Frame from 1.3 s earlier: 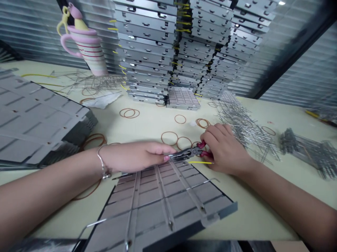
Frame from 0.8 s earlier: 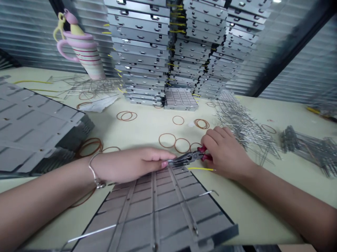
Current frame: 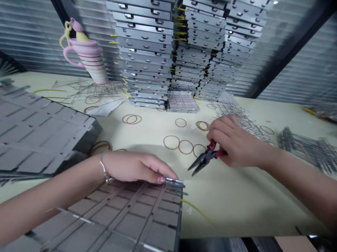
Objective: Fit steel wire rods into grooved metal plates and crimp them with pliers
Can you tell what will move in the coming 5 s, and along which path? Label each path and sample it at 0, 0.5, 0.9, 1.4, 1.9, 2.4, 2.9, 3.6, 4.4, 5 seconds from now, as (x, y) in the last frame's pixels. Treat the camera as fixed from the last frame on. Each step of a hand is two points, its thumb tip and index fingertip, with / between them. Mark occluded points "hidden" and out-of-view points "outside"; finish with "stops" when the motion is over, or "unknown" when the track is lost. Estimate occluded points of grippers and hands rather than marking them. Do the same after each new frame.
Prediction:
grooved metal plate with wire rods and yellow lead: (124, 220) (115, 229) (117, 226) (130, 224) (151, 170) (169, 124) (185, 96) (182, 99) (178, 99) (177, 98)
red-handled pliers: (207, 156) (192, 165) (187, 166) (210, 151) (205, 149) stops
left hand: (163, 181)/(178, 186) (162, 189)/(167, 214) (163, 187)/(177, 207) (165, 185)/(181, 195) unknown
right hand: (220, 146)/(213, 143) (202, 148)/(185, 150) (183, 149)/(183, 154) (217, 152)/(215, 145) (214, 151)/(208, 144) (171, 159)/(173, 153) (194, 108)/(195, 104) (187, 112)/(187, 106) (183, 111)/(184, 106) (179, 108)/(181, 101)

